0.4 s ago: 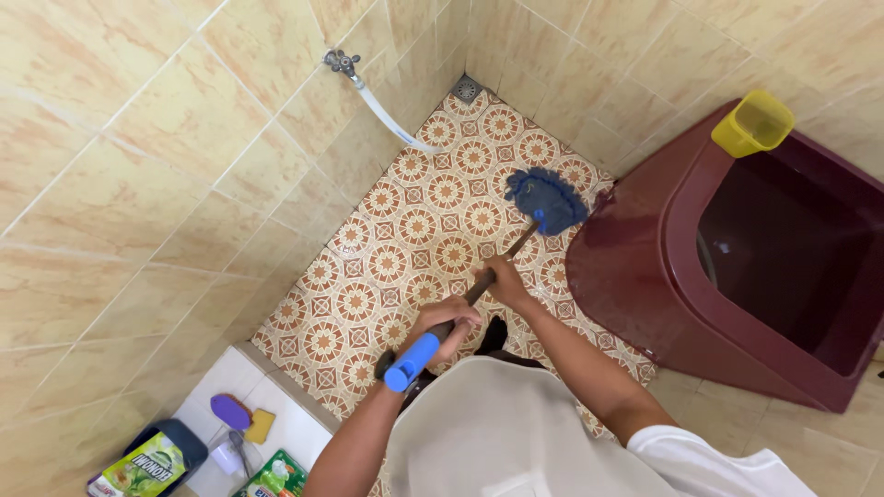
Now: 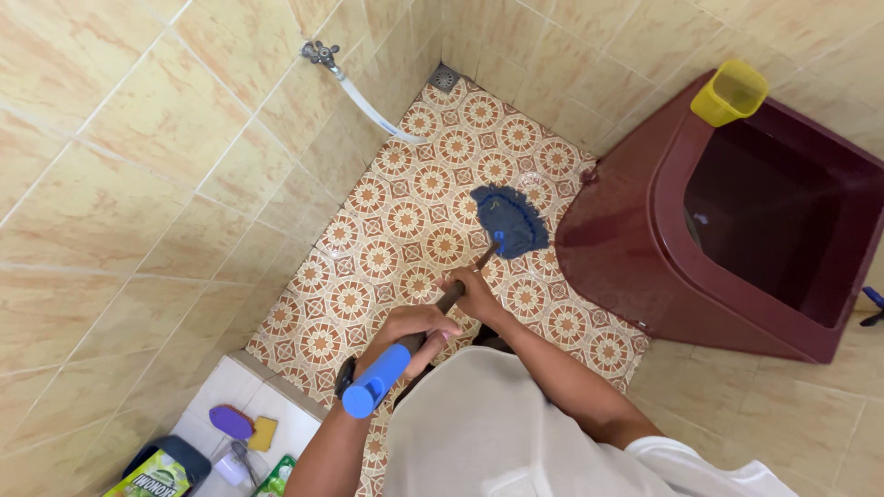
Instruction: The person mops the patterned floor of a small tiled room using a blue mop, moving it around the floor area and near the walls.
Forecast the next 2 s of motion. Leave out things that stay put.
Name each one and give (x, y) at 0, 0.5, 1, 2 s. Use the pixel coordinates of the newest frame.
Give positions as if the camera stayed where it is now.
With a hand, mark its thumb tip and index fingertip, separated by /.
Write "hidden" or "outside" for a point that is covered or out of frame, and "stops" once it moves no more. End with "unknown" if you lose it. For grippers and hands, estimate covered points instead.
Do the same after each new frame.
blue mop with long handle: (482, 260) (505, 241) (547, 198) (503, 244)
left hand: (445, 333)/(457, 332) (495, 311)/(505, 307) (542, 275)/(553, 271) (478, 321)/(489, 318)
right hand: (445, 285)/(453, 286) (472, 264)/(485, 274) (516, 233)/(517, 232) (466, 269)/(478, 269)

